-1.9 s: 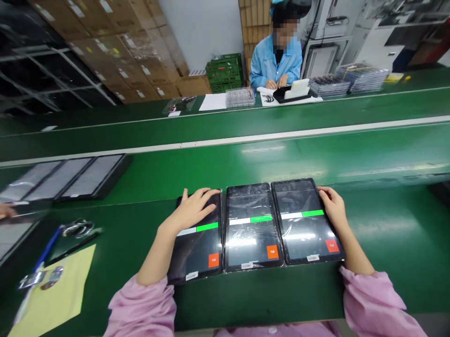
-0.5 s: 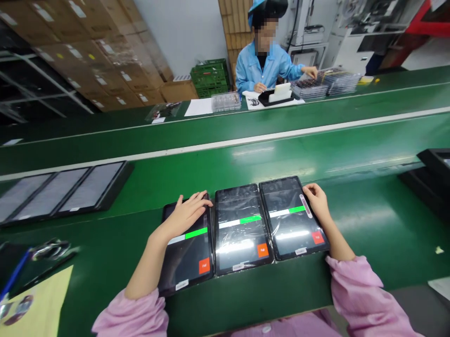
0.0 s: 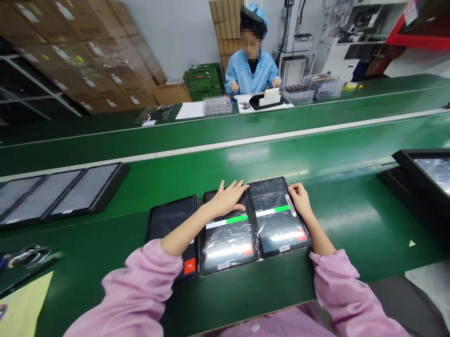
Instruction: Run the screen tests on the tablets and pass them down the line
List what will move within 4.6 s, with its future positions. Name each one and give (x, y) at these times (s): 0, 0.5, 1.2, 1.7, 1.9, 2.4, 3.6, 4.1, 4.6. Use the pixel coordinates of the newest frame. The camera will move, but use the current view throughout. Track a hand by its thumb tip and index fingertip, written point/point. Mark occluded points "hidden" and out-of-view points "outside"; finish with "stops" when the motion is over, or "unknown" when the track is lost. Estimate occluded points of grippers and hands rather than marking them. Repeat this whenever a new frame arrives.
black tray of three tablets: (228, 229) (228, 229) (228, 229) (230, 227) (233, 243) (234, 256) stops
left hand: (244, 206)/(246, 186) (241, 208)/(247, 202) (244, 207)/(249, 194) unknown
right hand: (288, 186)/(291, 190) (288, 186)/(291, 190) (288, 187)/(291, 189) (288, 182)/(286, 173) (296, 190)/(291, 182) (268, 271)/(256, 256) (304, 207)/(300, 200) (301, 210)/(300, 202) (301, 210)/(300, 204)

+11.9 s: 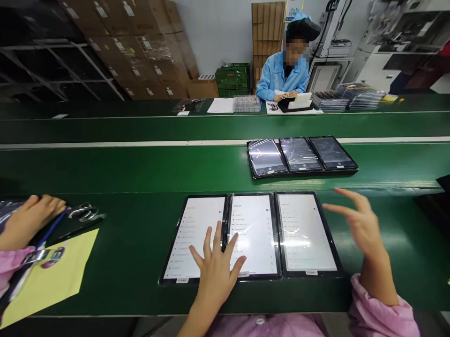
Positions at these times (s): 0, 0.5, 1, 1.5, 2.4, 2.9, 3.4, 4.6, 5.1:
left hand: (236, 250)/(234, 233) (214, 248)/(197, 227) (237, 258)/(233, 241) (196, 265)/(182, 236) (219, 247)/(219, 223) (176, 247)/(178, 229) (176, 229)/(180, 224) (209, 205)/(213, 201) (211, 192)/(211, 198)
right hand: (345, 220)/(321, 212) (308, 228)/(295, 230) (314, 230)/(298, 231) (319, 222)/(305, 222) unknown

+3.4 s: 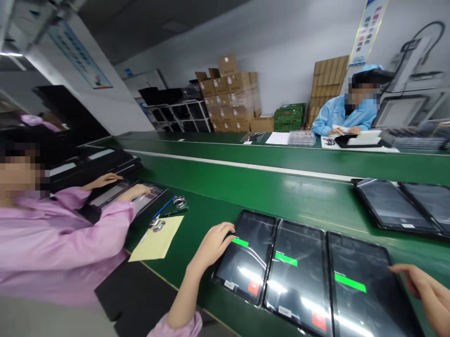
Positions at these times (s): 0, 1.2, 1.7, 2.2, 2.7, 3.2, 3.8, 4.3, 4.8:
left hand: (233, 235)/(235, 232) (260, 223)/(263, 220) (265, 211)/(262, 217) (289, 211)/(278, 219) (285, 206)/(272, 220) (314, 220)/(303, 229) (328, 228)/(326, 231) (328, 236)/(328, 227) (297, 222)/(302, 214)

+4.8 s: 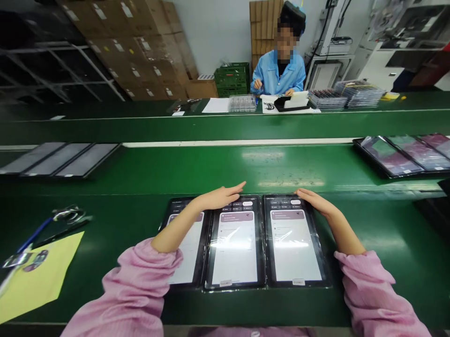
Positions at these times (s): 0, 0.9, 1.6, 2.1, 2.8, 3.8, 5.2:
left hand: (235, 196)/(242, 186) (172, 228)/(188, 220) (202, 221)/(210, 196) (216, 202)/(211, 202) (211, 215)/(210, 202) (211, 209)/(208, 202) (255, 218)/(261, 208)
right hand: (294, 193)/(293, 198) (250, 271)/(249, 239) (254, 248)/(253, 229) (283, 239)/(285, 230) (310, 211)/(311, 211) (309, 212)/(310, 208) (310, 212)/(311, 208)

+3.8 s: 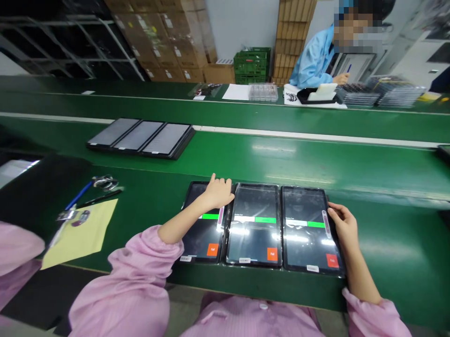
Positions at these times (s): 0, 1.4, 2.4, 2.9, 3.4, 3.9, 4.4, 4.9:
left hand: (231, 193)/(226, 187) (272, 206)/(278, 198) (169, 250)/(179, 235) (181, 242)/(174, 242) (175, 245)/(180, 238) (170, 239)/(178, 234) (227, 188)/(231, 185) (227, 189)/(231, 186)

